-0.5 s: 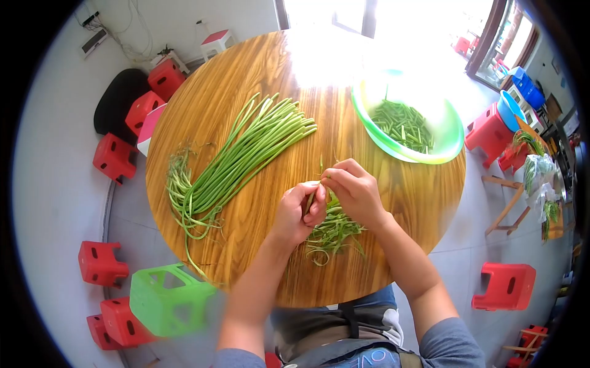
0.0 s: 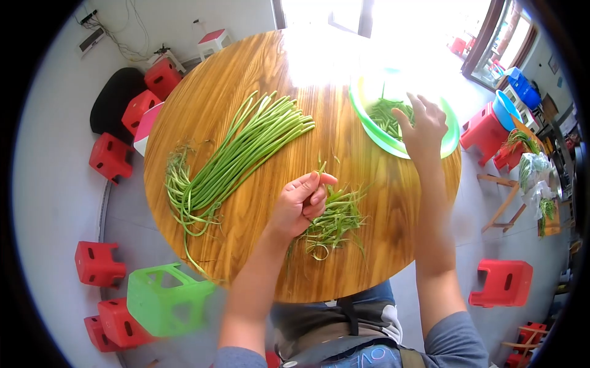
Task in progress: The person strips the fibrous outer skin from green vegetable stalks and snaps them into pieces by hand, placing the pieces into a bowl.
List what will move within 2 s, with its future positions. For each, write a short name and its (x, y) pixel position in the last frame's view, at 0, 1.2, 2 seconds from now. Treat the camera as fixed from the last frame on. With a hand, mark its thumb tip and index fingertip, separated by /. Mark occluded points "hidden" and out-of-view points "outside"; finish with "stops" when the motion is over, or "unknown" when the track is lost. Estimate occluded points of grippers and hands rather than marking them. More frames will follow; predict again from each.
left hand: (313, 174)/(332, 181) (267, 171)/(262, 165) (284, 179)/(279, 180)
right hand: (404, 105)/(412, 97) (344, 152)/(343, 150) (405, 132)/(393, 141)

